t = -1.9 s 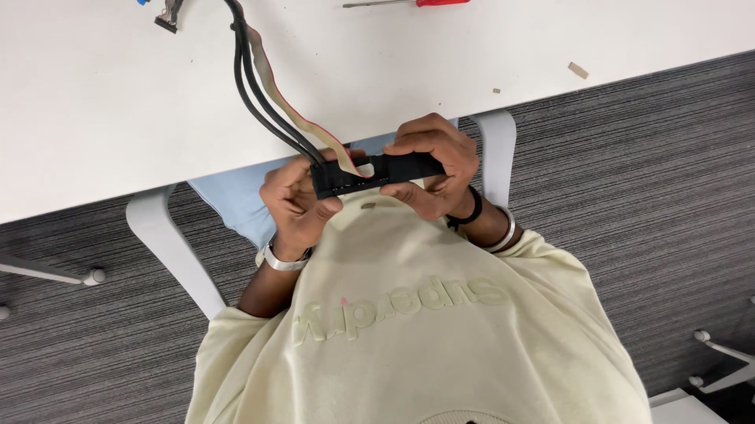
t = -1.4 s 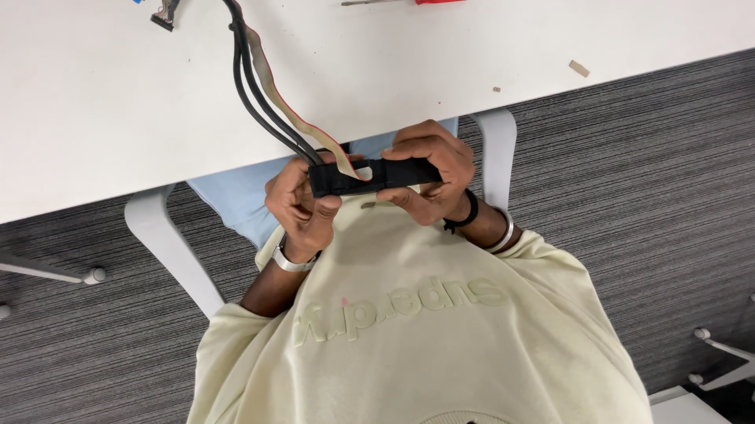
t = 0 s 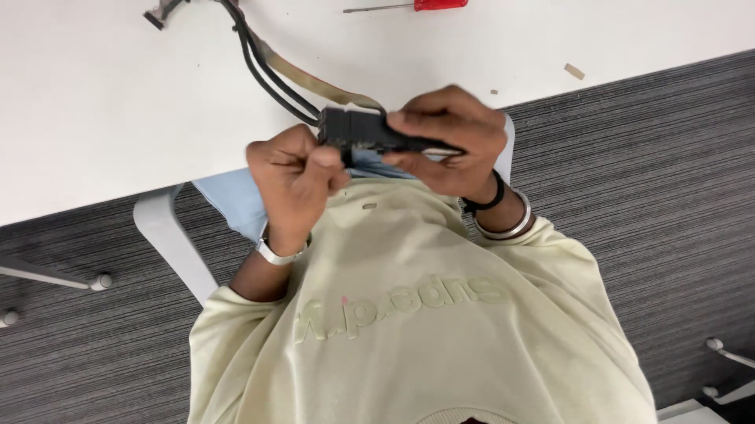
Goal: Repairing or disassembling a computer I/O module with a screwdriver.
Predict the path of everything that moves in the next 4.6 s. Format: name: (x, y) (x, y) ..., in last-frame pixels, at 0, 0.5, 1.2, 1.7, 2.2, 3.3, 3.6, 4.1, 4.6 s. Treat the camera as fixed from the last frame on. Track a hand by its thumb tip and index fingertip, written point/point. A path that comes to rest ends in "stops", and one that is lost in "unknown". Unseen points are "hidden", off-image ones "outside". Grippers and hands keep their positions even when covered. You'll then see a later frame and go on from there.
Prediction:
black I/O port module with cables: (380, 133) (389, 139) (387, 150) (384, 164) (386, 166) (374, 107) (366, 89) (369, 97) (347, 101)
left hand: (341, 157)/(326, 158) (370, 150)/(370, 101) (387, 170)/(366, 115) (388, 181)/(363, 135) (393, 182)/(365, 136) (372, 125)/(349, 88) (347, 102)/(349, 62) (364, 105)/(353, 79) (364, 113)/(348, 66)
right hand: (381, 160)/(394, 131) (387, 178)/(393, 109) (393, 165)/(406, 117) (374, 168)/(381, 137) (404, 147)/(388, 139) (365, 121)/(375, 79) (372, 98)/(379, 65) (377, 102)/(375, 76) (373, 111)/(383, 75)

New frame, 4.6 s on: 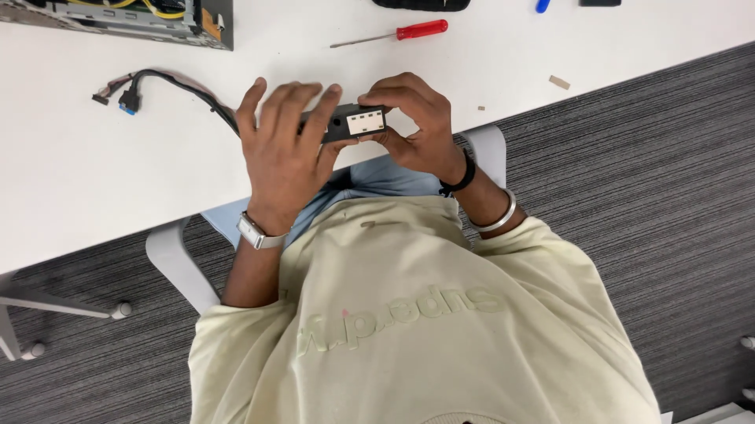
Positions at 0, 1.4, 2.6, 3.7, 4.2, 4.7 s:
black I/O port module with cables: (333, 124) (342, 122) (319, 91) (326, 86) (332, 87) (335, 89)
red-handled screwdriver: (400, 33) (400, 33) (391, 39) (419, 20) (415, 58) (382, 39)
left hand: (350, 133)/(330, 92) (340, 135)/(323, 107) (337, 99)/(311, 74) (339, 96)/(322, 60) (344, 100)/(328, 61) (345, 100)/(328, 60)
right hand: (359, 130)/(366, 97) (339, 122)/(336, 100) (411, 59)/(416, 22) (428, 38)/outside (456, 45)/(430, 27) (404, 34)/(385, 13)

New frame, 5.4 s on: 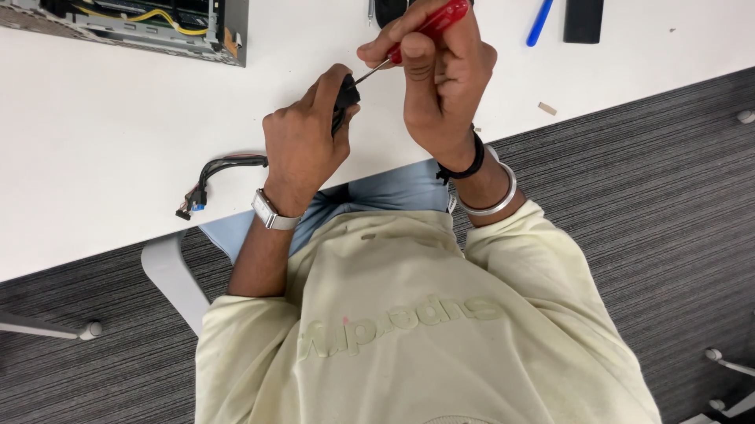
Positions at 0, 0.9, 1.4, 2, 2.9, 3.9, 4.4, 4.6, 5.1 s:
black I/O port module with cables: (346, 99) (341, 97) (340, 100) (354, 106) (372, 84) (358, 91) (366, 94) (366, 93) (361, 86)
red-handled screwdriver: (399, 54) (396, 75) (458, 66) (445, 125) (432, 132) (572, 26) (572, 41) (573, 40) (510, 69)
left hand: (354, 109)/(341, 69) (351, 105)/(335, 67) (350, 109)/(335, 70) (325, 121)/(299, 67) (377, 81)/(354, 36) (375, 104)/(358, 71) stops
right hand: (413, 48)/(398, 27) (401, 72)/(390, 62) (470, 60)/(448, 47) (380, 127)/(404, 68) (358, 120)/(381, 47) (574, 58)/(513, 67) (548, 85)/(516, 78) (535, 76)/(511, 80) (482, 88)/(468, 84)

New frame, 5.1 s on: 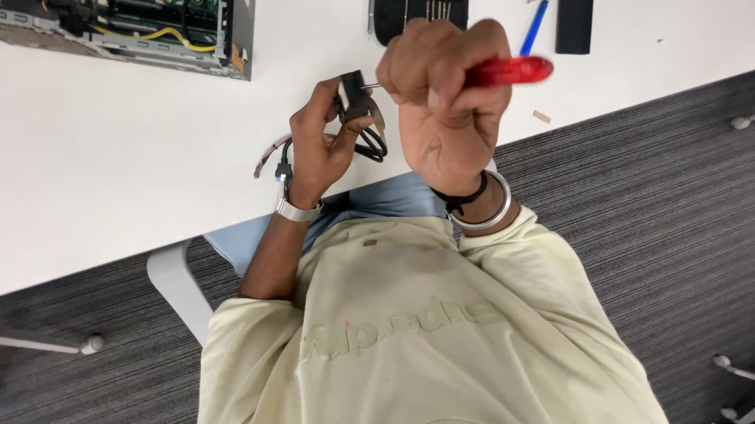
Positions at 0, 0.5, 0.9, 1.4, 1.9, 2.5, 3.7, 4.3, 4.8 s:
black I/O port module with cables: (353, 97) (298, 118) (321, 111) (328, 115) (322, 118) (321, 120) (314, 133) (338, 115) (357, 115)
red-handled screwdriver: (478, 74) (397, 88) (350, 92) (375, 77) (342, 68) (338, 74) (324, 108) (416, 45) (420, 70)
left hand: (372, 115)/(351, 83) (341, 137)/(318, 89) (330, 127)/(292, 87) (328, 136)/(315, 108) (326, 136)/(317, 106) (326, 137)/(314, 106) (319, 137)/(313, 127) (342, 136)/(329, 95) (364, 127)/(355, 101)
right hand: (457, 93)/(445, 90) (340, 153)/(381, 71) (357, 114)/(355, 91) (381, 82)/(363, 75) (345, 78)/(330, 77) (337, 85)/(326, 87) (318, 103)/(312, 113) (417, 47)/(400, 41) (416, 74)/(403, 63)

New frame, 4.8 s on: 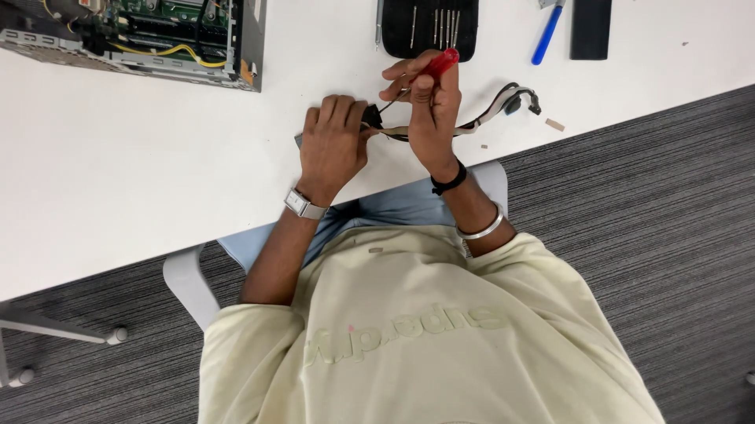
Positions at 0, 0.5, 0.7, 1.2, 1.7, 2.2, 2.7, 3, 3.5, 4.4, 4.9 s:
black I/O port module with cables: (366, 118) (367, 118) (366, 117) (366, 119) (368, 120) (351, 115) (354, 131) (344, 134) (287, 123) (267, 123) (346, 84)
red-handled screwdriver: (427, 74) (420, 76) (414, 76) (415, 81) (417, 70) (473, 73) (393, 126) (384, 125) (404, 119) (435, 110) (436, 102)
perforated silver metal bracket: (550, 4) (550, 4) (550, 4) (550, 4) (550, 4) (550, 4) (550, 4) (550, 4) (491, 29) (393, 71) (360, 127)
left hand: (373, 130)/(364, 105) (370, 130)/(359, 109) (369, 130)/(359, 110) (367, 132)/(358, 113) (373, 132)/(362, 108) (351, 132)/(349, 101) (356, 142)/(349, 105) (354, 148)/(337, 119) (289, 113)/(291, 103) (258, 131)/(246, 86) (314, 75)/(330, 54)
right hand: (422, 78)/(411, 67) (414, 83)/(404, 72) (410, 85)/(400, 74) (408, 89)/(398, 77) (403, 83)/(394, 78) (466, 78)/(449, 68) (354, 148)/(363, 111) (355, 139)/(357, 105) unknown

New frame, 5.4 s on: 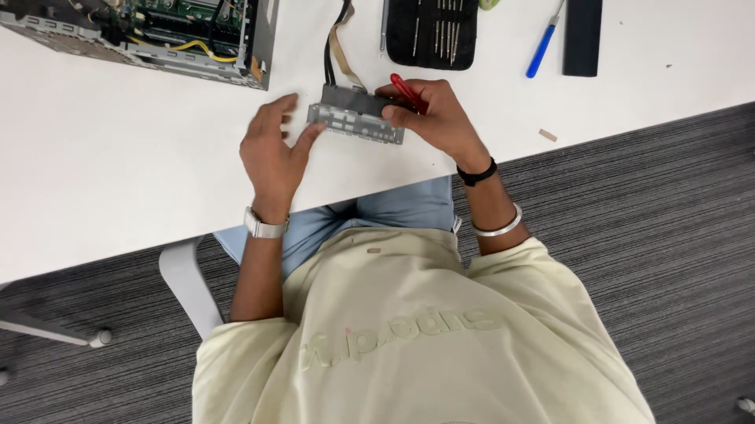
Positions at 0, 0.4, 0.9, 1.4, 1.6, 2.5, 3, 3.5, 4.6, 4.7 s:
black I/O port module with cables: (360, 102) (359, 125) (340, 139) (337, 140) (336, 140) (339, 137) (340, 146) (341, 146) stops
red-handled screwdriver: (414, 99) (398, 118) (371, 134) (369, 135) (367, 137) (381, 152) (378, 153) (381, 151) (391, 161) (392, 159)
perforated silver metal bracket: (355, 125) (344, 136) (327, 144) (325, 144) (327, 144) (323, 148) (329, 138) (329, 139) (327, 130) (328, 132)
left hand: (330, 129)/(301, 95) (331, 142)/(313, 110) (328, 138)/(322, 117) (324, 134)/(318, 123) (326, 135)/(318, 125) (310, 133)/(312, 116) (325, 155)/(311, 132) (326, 158)/(309, 133) (336, 157)/(328, 145) (335, 155)/(328, 145)
right hand: (384, 112)/(380, 95) (372, 137)/(375, 109) (348, 159)/(344, 139) (349, 157)/(343, 140) (346, 160)/(342, 142) (344, 165)/(345, 110) (360, 153)/(351, 130) (359, 150)/(352, 130) (343, 167)/(348, 135) (344, 162)/(356, 131)

